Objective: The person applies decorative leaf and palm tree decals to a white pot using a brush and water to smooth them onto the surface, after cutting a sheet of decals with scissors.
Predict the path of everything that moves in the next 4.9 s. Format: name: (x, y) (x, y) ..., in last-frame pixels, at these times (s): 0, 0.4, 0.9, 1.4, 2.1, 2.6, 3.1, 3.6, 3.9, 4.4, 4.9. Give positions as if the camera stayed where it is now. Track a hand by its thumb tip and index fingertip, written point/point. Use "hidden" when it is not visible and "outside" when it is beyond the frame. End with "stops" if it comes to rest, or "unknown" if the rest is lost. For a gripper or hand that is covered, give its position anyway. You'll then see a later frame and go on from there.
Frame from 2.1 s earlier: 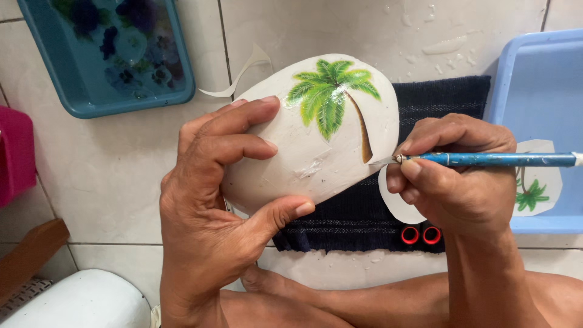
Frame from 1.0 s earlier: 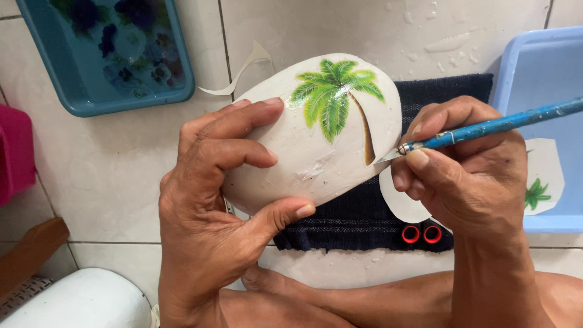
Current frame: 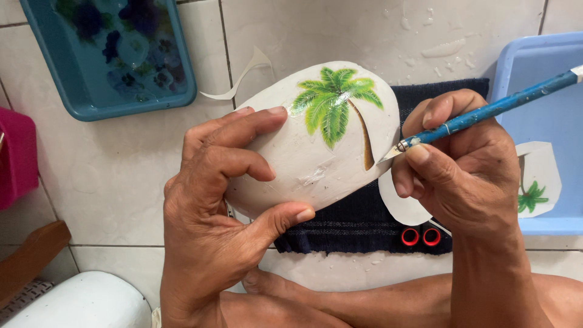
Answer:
white pot with palm tree decal: (312, 140) (313, 144) (306, 162) (313, 197) (290, 189) (293, 190) (296, 187) (292, 187) (291, 186) (291, 183) (291, 181)
blue craft knife: (483, 114) (492, 105) (545, 110) (365, 208) (350, 231) stops
left hand: (316, 206)/(267, 177) (315, 208)/(268, 180) (306, 215)/(279, 158) (320, 219)/(296, 170) (316, 220)/(309, 161) (316, 222)/(308, 162) (320, 221)/(309, 160) (318, 220)/(307, 158) (320, 220)/(308, 159) (321, 215)/(308, 154) (320, 214)/(308, 155)
right hand: (413, 146)/(435, 124) (414, 144)/(436, 121) (495, 121)/(483, 121) (345, 234)/(365, 244) (334, 198)/(311, 183) (367, 191)/(357, 187) (369, 187)/(378, 179) (376, 177)/(372, 144) (361, 159)/(366, 143) (371, 146)/(366, 145) (374, 144)/(368, 147)

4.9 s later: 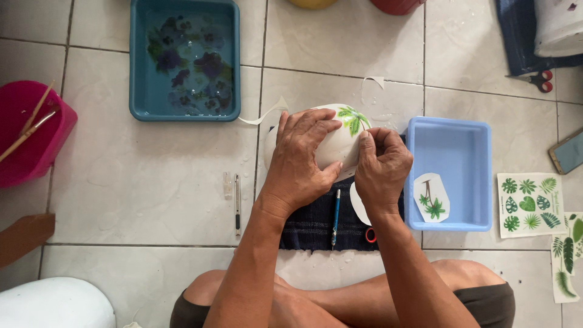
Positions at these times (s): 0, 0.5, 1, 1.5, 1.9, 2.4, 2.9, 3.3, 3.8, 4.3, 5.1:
white pot with palm tree decal: (328, 144) (328, 143) (328, 143) (329, 142) (329, 142) (329, 142) (329, 142) (330, 142) (331, 142) (342, 163) (335, 180)
scrap of clear decal film: hidden hidden hidden hidden hidden (368, 156) (371, 162) (383, 157) (402, 166) (434, 228) (438, 224)
left hand: (340, 166)/(342, 126) (340, 166)/(342, 126) (340, 167)/(341, 125) (340, 167)/(341, 125) (339, 166)/(341, 125) (339, 165)/(341, 124) (339, 166)/(341, 124) (340, 166)/(341, 125) (339, 166)/(340, 125) (341, 178)/(344, 141) (333, 203)/(323, 150)
right hand: (367, 131)/(363, 136) (367, 132)/(364, 136) (368, 133)/(364, 138) (369, 134)/(364, 139) (372, 141)/(370, 142) (371, 154)/(374, 154) (379, 161)/(383, 160) (389, 156)/(392, 154) (412, 161)/(412, 156) (448, 226)/(441, 226) (442, 228)/(434, 217)

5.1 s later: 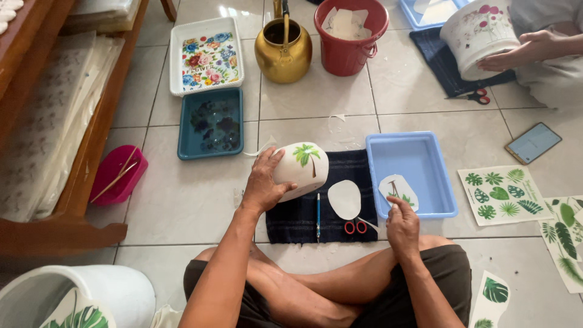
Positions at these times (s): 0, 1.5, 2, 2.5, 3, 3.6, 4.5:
white pot with palm tree decal: (295, 170) (295, 186) (293, 187) (294, 187) (292, 185) (292, 184) (294, 176)
scrap of clear decal film: (392, 204) (363, 221) (362, 211) hidden hidden hidden hidden
left hand: (297, 187)/(284, 151) (290, 213)/(282, 176) (287, 212)/(279, 177) (287, 213)/(280, 178) (287, 212)/(282, 175) (294, 216)/(287, 174) (290, 201)/(285, 162)
right hand: (396, 207)/(387, 199) (371, 204)/(366, 206) (365, 210)/(367, 210) (366, 207)/(365, 211) (375, 194)/(372, 208) outside (401, 168)/(416, 155)

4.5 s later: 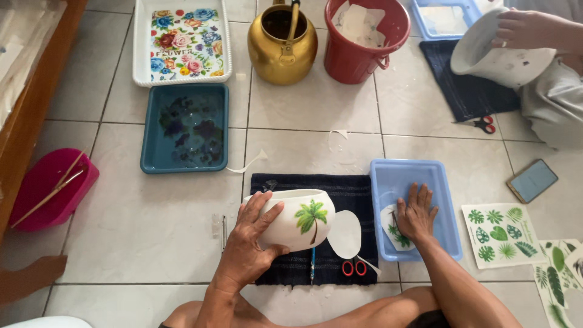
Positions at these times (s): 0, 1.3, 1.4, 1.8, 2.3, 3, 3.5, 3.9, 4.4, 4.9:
white pot with palm tree decal: (291, 220) (288, 208) (286, 208) (286, 207) (287, 211) (280, 209) (291, 207) (295, 214) (287, 217) (286, 218)
left hand: (285, 250)/(283, 205) (291, 235)/(269, 191) (290, 234)/(269, 190) (291, 233)/(268, 190) (290, 237)/(270, 192) (271, 221)/(232, 189) (227, 202)/(229, 196) (266, 283)/(249, 265) outside outside
right hand: (401, 199)/(417, 184) (290, 252)/(304, 209) (290, 250)/(301, 209) (299, 255)/(306, 217) (317, 219)/(328, 168) (303, 242)/(310, 187) (316, 238)/(315, 181) (324, 240)/(322, 185) (317, 244)/(315, 189) (313, 243)/(317, 194)

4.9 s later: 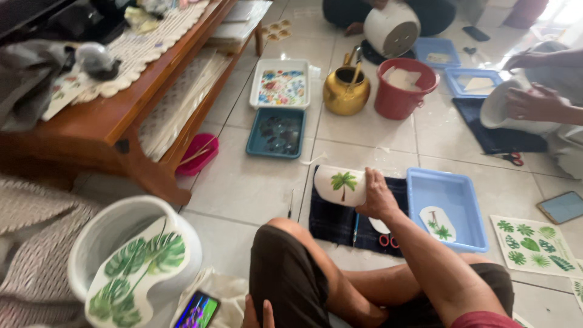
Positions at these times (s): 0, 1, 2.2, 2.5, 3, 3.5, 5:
left hand: (274, 316)/(265, 303) outside/(261, 322) (354, 285)/(348, 252) (386, 252)/(358, 256) (365, 291)/(333, 300) (344, 223)/(329, 170) (364, 175)/(351, 175)

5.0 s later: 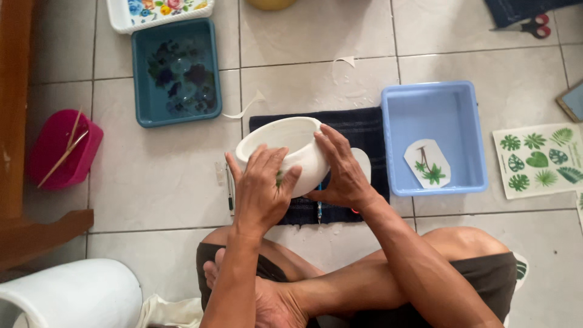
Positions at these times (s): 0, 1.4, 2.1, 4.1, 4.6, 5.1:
white pot with palm tree decal: (284, 157) (296, 180) (290, 179) (293, 185) stops
paper strip with three leaf decals: (519, 271) (519, 271) (519, 271) (499, 287) (543, 248) (394, 189)
left hand: (305, 169)/(289, 151) (324, 216)/(309, 218) (312, 216)/(299, 215) (294, 287)/(280, 267) (312, 291)/(302, 272) (352, 254)/(352, 230)
right hand: (302, 193)/(315, 134) (503, 164)/(506, 156) (523, 292)/(524, 286) (480, 291)/(505, 296) (561, 262)/(553, 255) (401, 202)/(404, 197)

